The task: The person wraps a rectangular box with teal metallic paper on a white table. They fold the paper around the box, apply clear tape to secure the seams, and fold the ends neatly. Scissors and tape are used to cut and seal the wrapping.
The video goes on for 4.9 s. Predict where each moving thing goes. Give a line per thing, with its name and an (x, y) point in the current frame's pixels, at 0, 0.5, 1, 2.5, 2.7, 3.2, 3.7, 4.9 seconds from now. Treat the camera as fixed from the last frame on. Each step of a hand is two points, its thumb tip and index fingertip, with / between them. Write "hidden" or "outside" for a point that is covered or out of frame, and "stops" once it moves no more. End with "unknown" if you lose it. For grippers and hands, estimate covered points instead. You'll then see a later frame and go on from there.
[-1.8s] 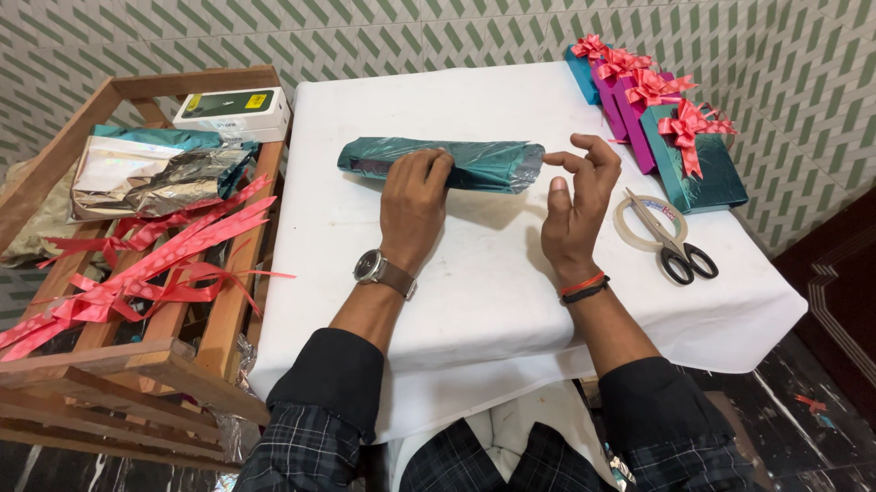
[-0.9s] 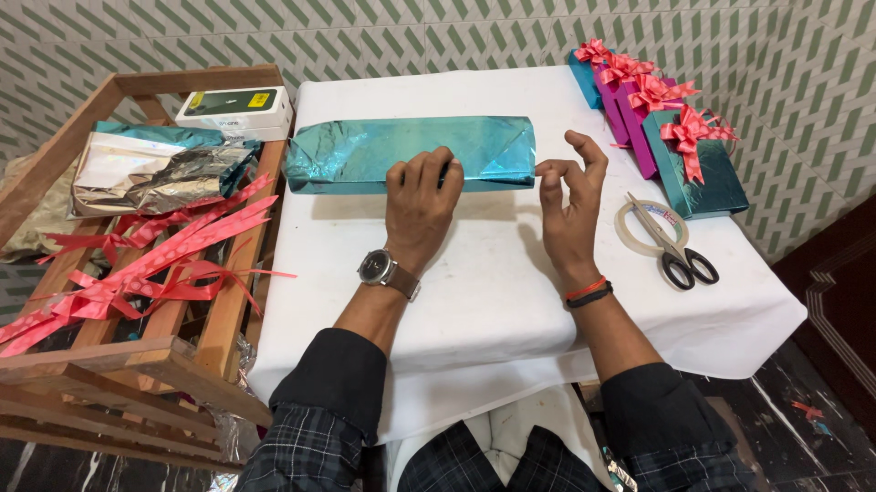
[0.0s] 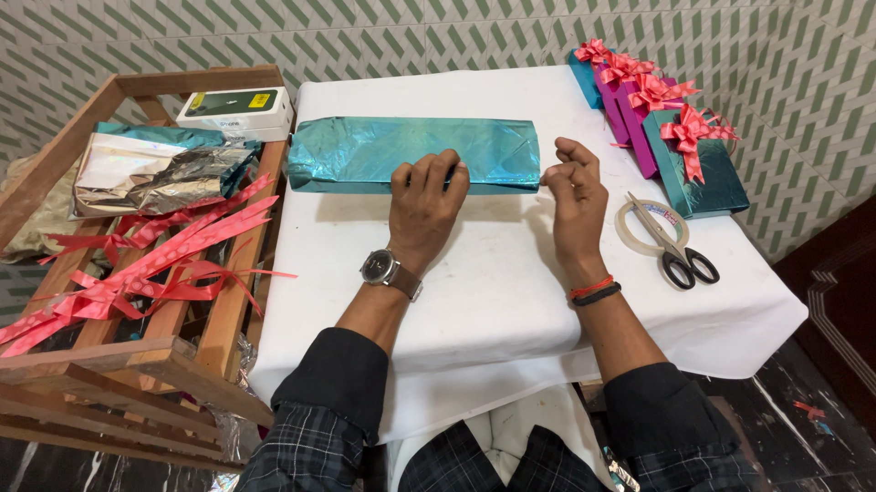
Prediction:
box wrapped in teal metallic paper: (416, 154) (467, 164) (501, 171) (441, 159) (435, 157) (447, 165) (497, 189) (531, 156)
left hand: (455, 170)/(460, 171) (444, 178)/(454, 156) (467, 188)/(446, 157) (474, 188)/(478, 185) (470, 186)/(476, 185) (468, 178)/(474, 174) (487, 199)/(469, 165) (458, 197)/(448, 143)
right hand: (550, 172)/(541, 181) (560, 172)/(558, 163) (503, 193)/(521, 160) (527, 203)/(524, 190) (522, 199)/(519, 191) (516, 200)/(516, 189) (499, 199)/(510, 161) (577, 157)/(546, 161)

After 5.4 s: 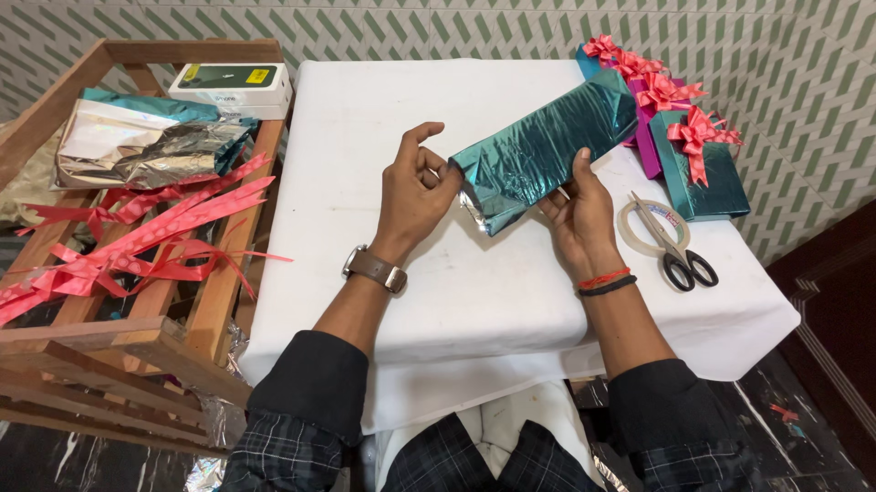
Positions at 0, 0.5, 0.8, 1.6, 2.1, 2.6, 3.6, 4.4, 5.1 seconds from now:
box wrapped in teal metallic paper: (542, 148) (551, 143) (571, 133) (572, 138) (560, 137) (546, 138) (507, 173) (477, 170) (515, 148)
left hand: (453, 171)/(441, 128) (437, 158)/(428, 137) (482, 186)/(470, 158) (475, 183)/(476, 179) (437, 145)/(437, 146) (437, 152)/(443, 155) (465, 190)/(471, 142) (456, 158)/(466, 155) (470, 180)/(464, 135)
right hand: (586, 150)/(555, 155) (592, 148)/(565, 154) (598, 149)/(574, 152) (596, 145)/(577, 148) (595, 146)/(572, 155) (577, 147)/(563, 159) (519, 184)/(530, 149) (512, 190)/(511, 170) (509, 185)/(526, 157)

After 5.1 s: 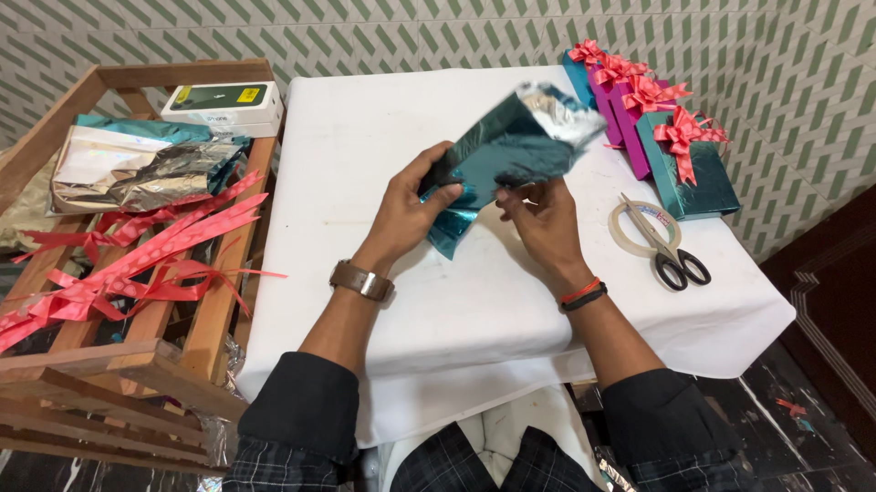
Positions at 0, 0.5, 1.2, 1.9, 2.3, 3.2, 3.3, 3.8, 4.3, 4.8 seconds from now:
box wrapped in teal metallic paper: (504, 157) (496, 183) (432, 139) (424, 138) (412, 132) (428, 142) (453, 152) (467, 165) (485, 142) (478, 140)
left hand: (461, 190)/(453, 147) (432, 192)/(452, 152) (427, 157)/(444, 140) (446, 168)/(462, 150) (432, 165)/(459, 149) (451, 176)/(480, 164) (453, 172)/(468, 158) (458, 188)/(429, 157) (433, 166)/(422, 121) (468, 187)/(462, 141)
right hand: (500, 194)/(516, 165) (501, 199)/(523, 152) (548, 198)/(528, 175) (550, 170)/(537, 175) (570, 171)/(536, 178) (573, 167)/(558, 166) (549, 176)/(547, 164) (503, 195)/(513, 159) (531, 172)/(517, 175) (514, 186)/(539, 168)

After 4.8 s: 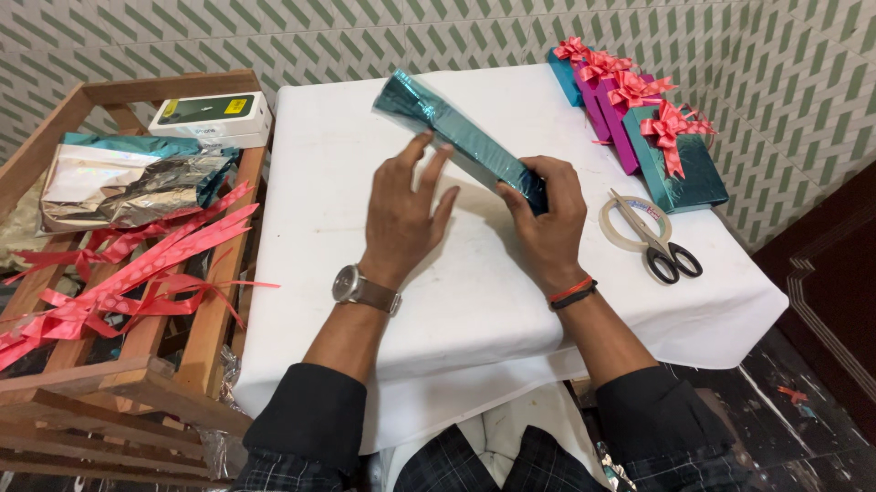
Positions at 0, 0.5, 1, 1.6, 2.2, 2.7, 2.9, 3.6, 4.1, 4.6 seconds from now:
box wrapped in teal metallic paper: (463, 141) (463, 160) (503, 199) (487, 167) (481, 169) (471, 172) (473, 170) (477, 168) (487, 195) (495, 200)
left hand: (454, 189)/(445, 142) (432, 175)/(429, 151) (439, 193)/(448, 148) (445, 198)/(437, 162) (471, 200)/(444, 165) (475, 205)/(447, 160) (476, 205)/(447, 149) (464, 192)/(444, 140) (479, 190)/(471, 178) (488, 196)/(481, 188)
right hand: (500, 186)/(525, 167) (478, 205)/(563, 153) (486, 199)/(500, 150) (497, 199)/(495, 181) (506, 201)/(566, 138) (461, 153)/(490, 161) (475, 142)/(496, 145) (506, 175)/(503, 151) (515, 201)/(508, 173) (524, 205)/(539, 164)

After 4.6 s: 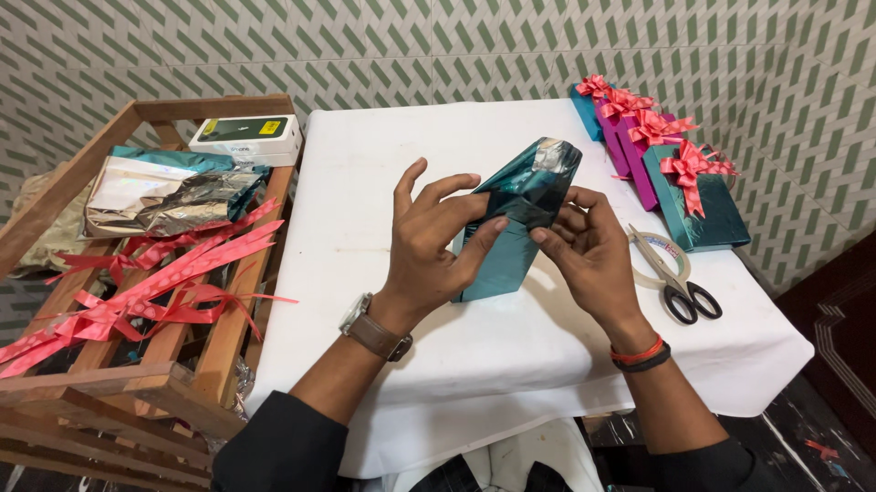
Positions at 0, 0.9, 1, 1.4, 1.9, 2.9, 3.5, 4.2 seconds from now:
box wrapped in teal metallic paper: (509, 228) (511, 231) (511, 231) (506, 231) (498, 235) (493, 236) (498, 232) (490, 229)
left hand: (503, 224)/(496, 217) (508, 241)/(506, 228) (509, 245)/(511, 223) (522, 263)/(527, 233) (502, 202)/(490, 151) (463, 182)/(459, 161) (488, 239)/(490, 220) (491, 232)/(466, 197)
right hand: (539, 234)/(555, 195) (545, 236)/(559, 205) (546, 235)/(560, 204) (544, 238)/(551, 207) (545, 238)/(554, 208) (532, 235)/(524, 211) (526, 232)/(551, 161) (508, 213)/(497, 199)

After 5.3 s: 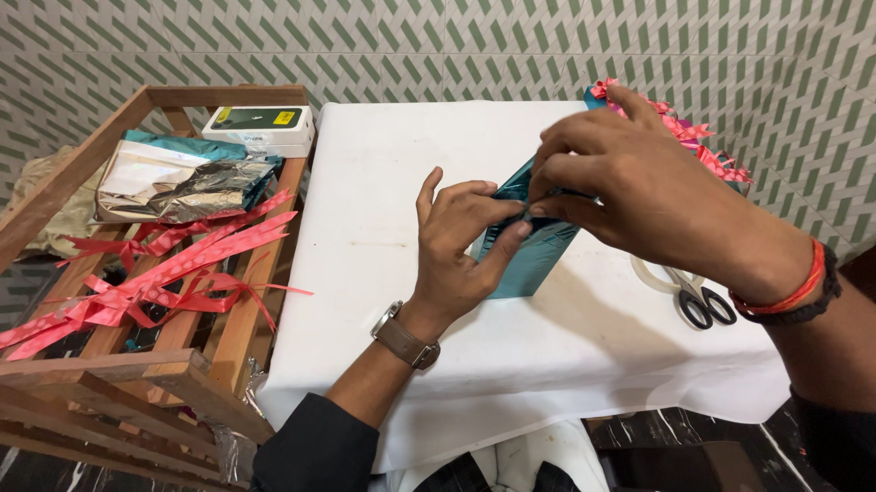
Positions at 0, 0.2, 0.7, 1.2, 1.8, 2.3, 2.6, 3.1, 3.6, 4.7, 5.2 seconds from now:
left hand: (527, 229)/(520, 216) (520, 220)/(516, 214) (523, 226)/(519, 215) (523, 216)/(523, 211) (525, 177)/(554, 140) (510, 157)/(539, 139) (525, 121)/(522, 138) (494, 127)/(497, 126) (528, 235)/(516, 199) (557, 212)/(548, 197) (522, 241)/(502, 218)
right hand: (546, 213)/(543, 202) (578, 188)/(601, 118) (559, 234)/(567, 201) (564, 215)/(551, 204) (562, 219)/(547, 206) (561, 217)/(545, 212) (561, 217)/(544, 208) (561, 211)/(556, 229) (567, 214)/(555, 223) (563, 218)/(548, 209) (560, 220)/(549, 200)

